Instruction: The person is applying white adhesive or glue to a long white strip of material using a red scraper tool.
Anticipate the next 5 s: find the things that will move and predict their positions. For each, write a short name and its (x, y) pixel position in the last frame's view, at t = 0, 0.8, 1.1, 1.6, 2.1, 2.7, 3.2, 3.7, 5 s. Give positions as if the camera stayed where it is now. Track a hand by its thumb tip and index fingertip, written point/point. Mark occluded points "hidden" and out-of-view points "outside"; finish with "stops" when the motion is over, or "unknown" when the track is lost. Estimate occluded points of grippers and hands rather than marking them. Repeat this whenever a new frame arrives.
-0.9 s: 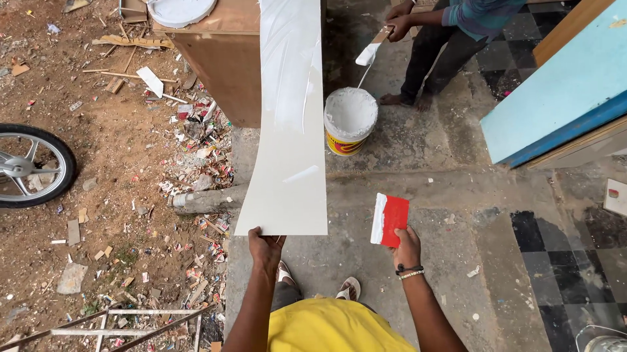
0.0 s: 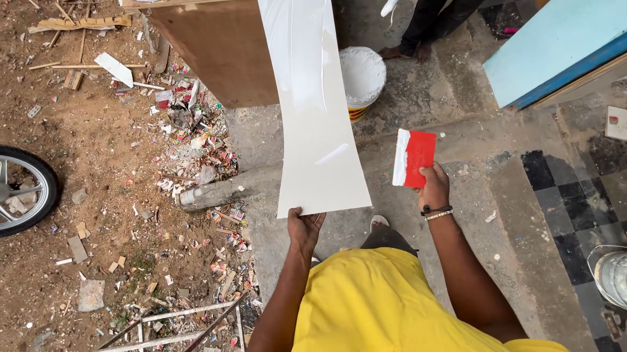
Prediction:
long white laminate strip: (313, 108) (333, 114) (329, 112) (323, 115) (327, 113) (328, 111) (332, 111) (334, 109) (328, 74)
red plastic scraper: (415, 158) (415, 126) (408, 126) (408, 129) (406, 132) (408, 133) (404, 128) (372, 96) (307, 99)
left hand: (298, 209)/(308, 201) (308, 224)/(314, 218) (309, 221)/(315, 216) (307, 216)/(314, 212) (310, 203)/(315, 201) (310, 200)/(316, 197) (313, 200)/(320, 197) (314, 199)/(327, 197) (315, 169)/(329, 173)
right hand: (423, 169)/(420, 161) (424, 131)/(420, 127) (419, 130)/(414, 127) (418, 132)/(413, 128) (415, 134)/(410, 131) (419, 136)/(414, 133) (413, 129)/(408, 126) (380, 97)/(377, 97) (320, 102)/(310, 98)

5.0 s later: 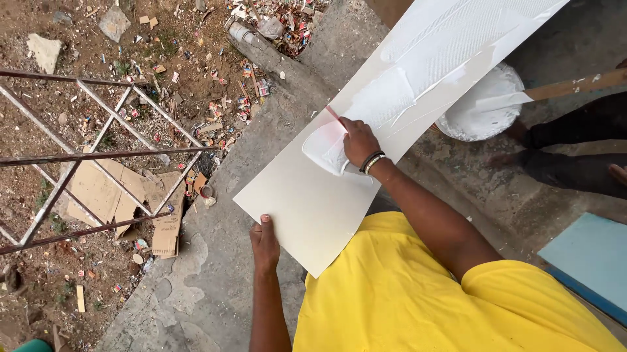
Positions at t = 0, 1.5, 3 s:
long white laminate strip: (387, 112) (394, 91) (400, 94)
red plastic scraper: (337, 118) (415, 12) (376, 35)
left hand: (263, 218)/(278, 223) (265, 211)/(279, 219) (280, 209)/(284, 229)
right hand: (346, 137)/(342, 118) (417, 38)/(422, 19) (381, 56)/(383, 41)

